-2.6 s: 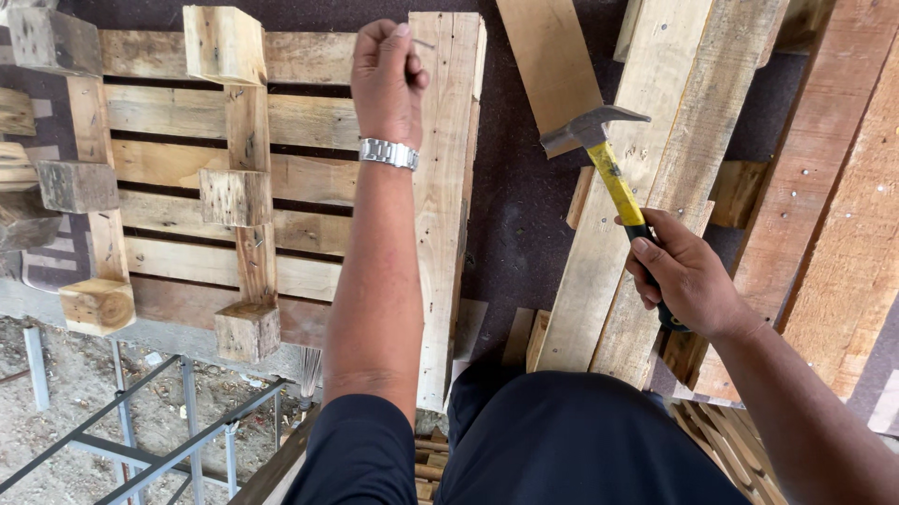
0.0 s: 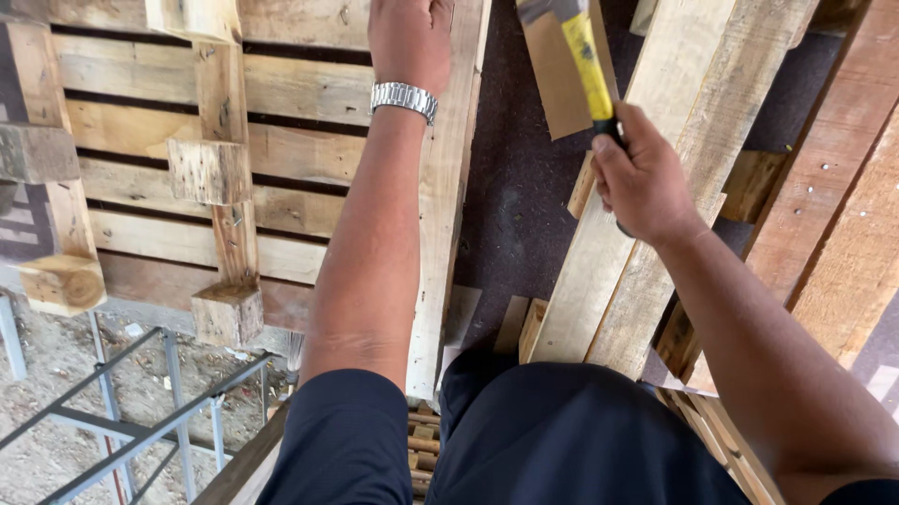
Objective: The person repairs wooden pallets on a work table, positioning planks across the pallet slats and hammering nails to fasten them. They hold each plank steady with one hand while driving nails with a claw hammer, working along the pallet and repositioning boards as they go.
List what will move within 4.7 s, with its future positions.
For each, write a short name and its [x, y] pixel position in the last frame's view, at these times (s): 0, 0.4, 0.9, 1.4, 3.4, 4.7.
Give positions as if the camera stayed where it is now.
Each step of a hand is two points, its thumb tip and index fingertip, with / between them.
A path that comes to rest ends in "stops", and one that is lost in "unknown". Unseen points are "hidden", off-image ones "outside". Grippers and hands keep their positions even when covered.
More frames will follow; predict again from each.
claw hammer with yellow and black handle: [594, 84] [576, 100] [584, 97] [574, 87] [590, 39] [543, 82]
left hand: outside outside/[443, 8] outside/[433, 21] unknown
right hand: [597, 139]/[590, 123] [585, 152]/[587, 125] [591, 145]/[585, 124] [580, 135]/[570, 113] [588, 89]/[587, 47] [547, 118]/[531, 108]

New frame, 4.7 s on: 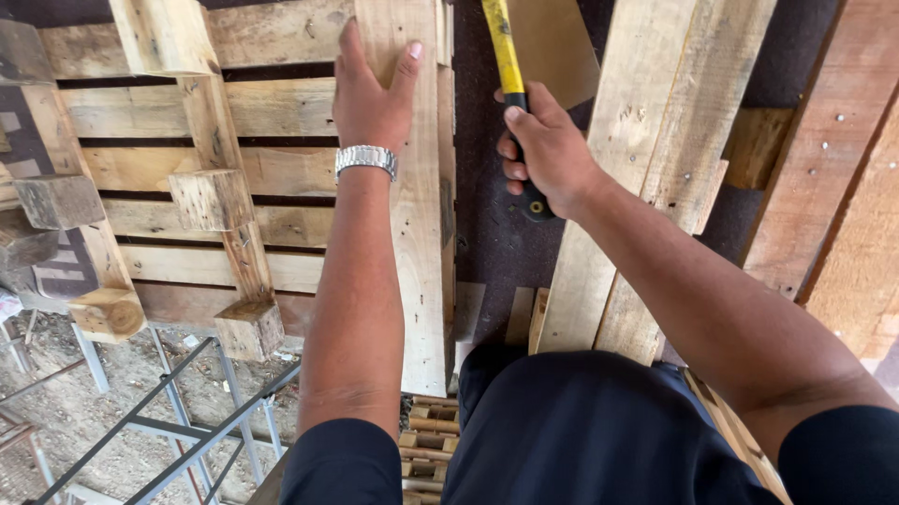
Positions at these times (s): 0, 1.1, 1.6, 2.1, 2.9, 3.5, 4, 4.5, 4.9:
claw hammer with yellow and black handle: [508, 67] outside [503, 30] outside outside outside outside [621, 149] [616, 150]
thin steel nail: hidden hidden hidden hidden hidden hidden hidden [288, 95] outside
left hand: [418, 46]/[347, 20] [452, 64]/[365, 31] [449, 65]/[359, 22] [448, 61]/[351, 8] [443, 62]/[346, 3] [446, 57]/outside [444, 54]/outside [308, 91]/[286, 71] outside
right hand: [517, 105]/[501, 95] [544, 61]/[552, 51] [557, 47]/[568, 54] [570, 44]/[588, 39] [600, 38]/[615, 20] [539, 36]/[580, 1] [509, 46]/[546, 25] [616, 181]/[626, 194] [618, 187]/[621, 201]

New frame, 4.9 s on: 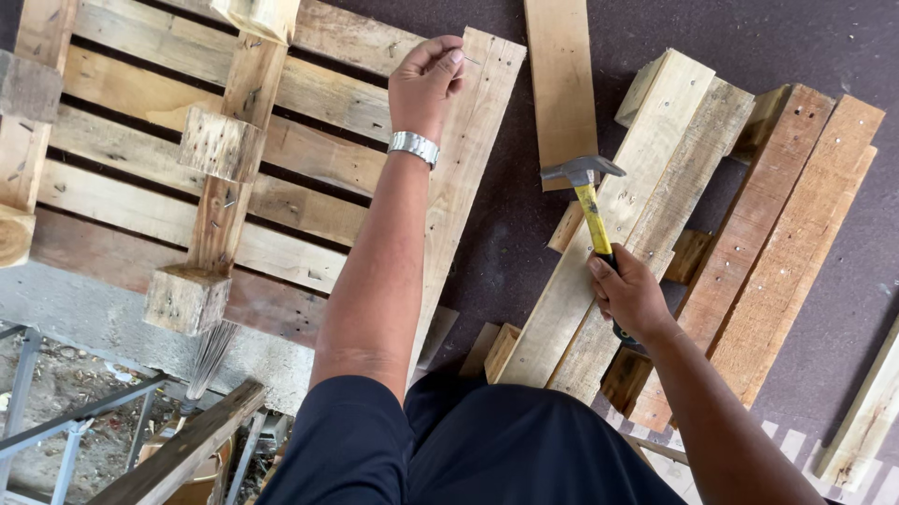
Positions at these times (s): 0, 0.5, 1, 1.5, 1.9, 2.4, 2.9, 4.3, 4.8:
claw hammer with yellow and black handle: [597, 231] [586, 204] [544, 100] [576, 62] [538, 91] [553, 61] outside [594, 207] [558, 343]
left hand: [459, 50]/[462, 44] [478, 51]/[481, 48] [481, 53]/[483, 51] [470, 70]/[441, 39] [499, 168]/[429, 132] [477, 150]/[436, 131] [475, 150]/[433, 138] [374, 197]/[371, 176] [416, 248]/[422, 223]
right hand: [594, 257]/[591, 269] [590, 233]/[588, 236] [555, 138]/[563, 134] [583, 109]/[586, 102] [557, 121]/[571, 115] [581, 104]/[600, 99] [610, 78]/[619, 78] [589, 255]/[595, 262] [557, 381]/[560, 384]

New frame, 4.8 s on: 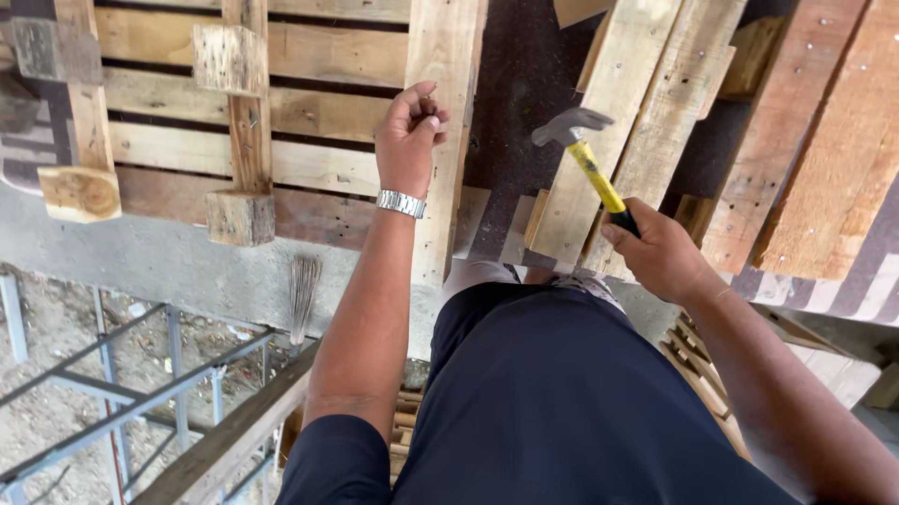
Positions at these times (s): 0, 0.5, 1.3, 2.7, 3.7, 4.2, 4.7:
claw hammer with yellow and black handle: [603, 187] [559, 222] [523, 247] [481, 129] [541, 135] [472, 145] [484, 139]
thin steel nail: [430, 116] [438, 104] [464, 64] [473, 68] [473, 64] hidden hidden
left hand: [432, 120]/[432, 89] [433, 106]/[436, 99] [460, 63]/[462, 31] [464, 69]/[462, 67] [465, 178]/[416, 119] [464, 177]/[414, 119] [469, 172]/[412, 112]
right hand: [606, 228]/[612, 233] [558, 259]/[566, 261] [510, 283]/[520, 282] [486, 167]/[500, 171] [507, 167]/[533, 167] [480, 161]/[504, 160] [490, 174]/[510, 181]

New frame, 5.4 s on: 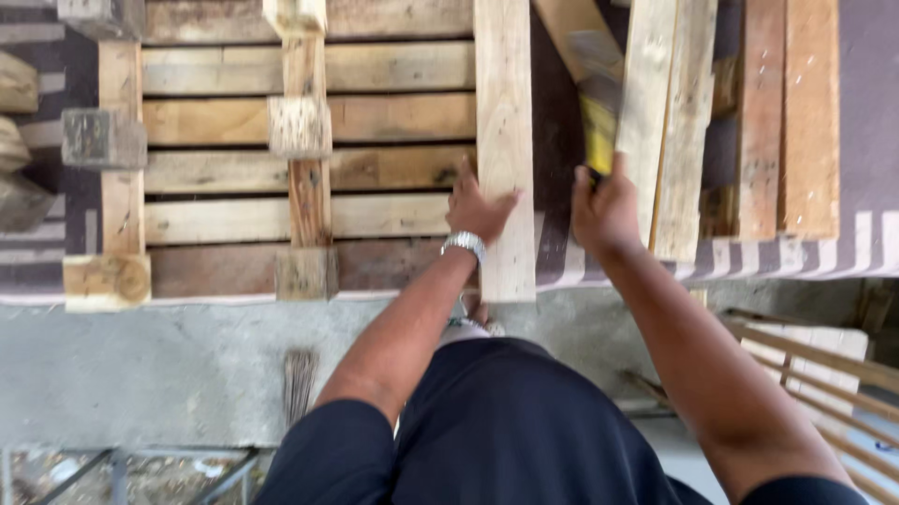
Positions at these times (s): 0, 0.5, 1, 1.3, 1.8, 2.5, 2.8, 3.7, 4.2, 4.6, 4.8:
claw hammer with yellow and black handle: [600, 140] [559, 209] [537, 173] [625, 186] [534, 203] [537, 210] [528, 206] [540, 202] [527, 193] [500, 187] [432, 196]
small bunch of dark nails: hidden hidden hidden hidden hidden hidden hidden hidden hidden [335, 192] [397, 219]
left hand: [524, 193]/[459, 153] [451, 344]/[443, 311] [263, 228]/[270, 208] [206, 109]/[213, 97] outside outside outside unknown
right hand: [583, 169]/[600, 164] [569, 252]/[578, 237] [523, 203]/[539, 210] [571, 185]/[572, 193] [503, 228]/[515, 246] [503, 233]/[503, 248] [495, 232]/[494, 244] [494, 228]/[501, 233] [486, 221]/[491, 227] [452, 223]/[469, 227] [403, 251]/[418, 246]

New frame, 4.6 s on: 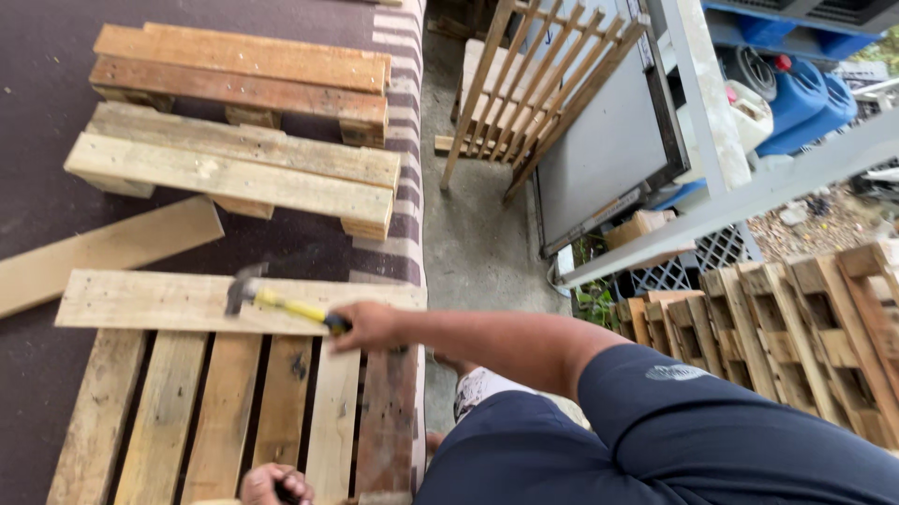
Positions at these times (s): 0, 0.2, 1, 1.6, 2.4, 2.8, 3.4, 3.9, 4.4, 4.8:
claw hammer with yellow and black handle: [299, 309] [297, 377] [322, 294] [313, 265] [334, 242] [312, 243] [303, 265] [303, 265] [291, 257] [298, 271]
small bunch of dark nails: [285, 490] [325, 416] [347, 326] [342, 316] [249, 306] [256, 301] [254, 303] hidden hidden hidden
left hand: [250, 459]/[273, 465] [310, 416]/[324, 415] [346, 325]/[355, 325] [339, 329]/[341, 314] [252, 303]/[244, 298] [254, 302]/[244, 298] [254, 304]/[245, 300] [325, 302]/[286, 350] [326, 304]/[316, 339] [329, 367]/[337, 359]
right hand: [330, 356]/[337, 340] [350, 408]/[349, 393] [372, 326]/[370, 312] [352, 304]/[345, 291] [368, 263]/[369, 258] [334, 259]/[327, 247] [334, 265]/[337, 256] [334, 260]/[343, 253] [320, 255]/[334, 245] [324, 260]/[338, 252]

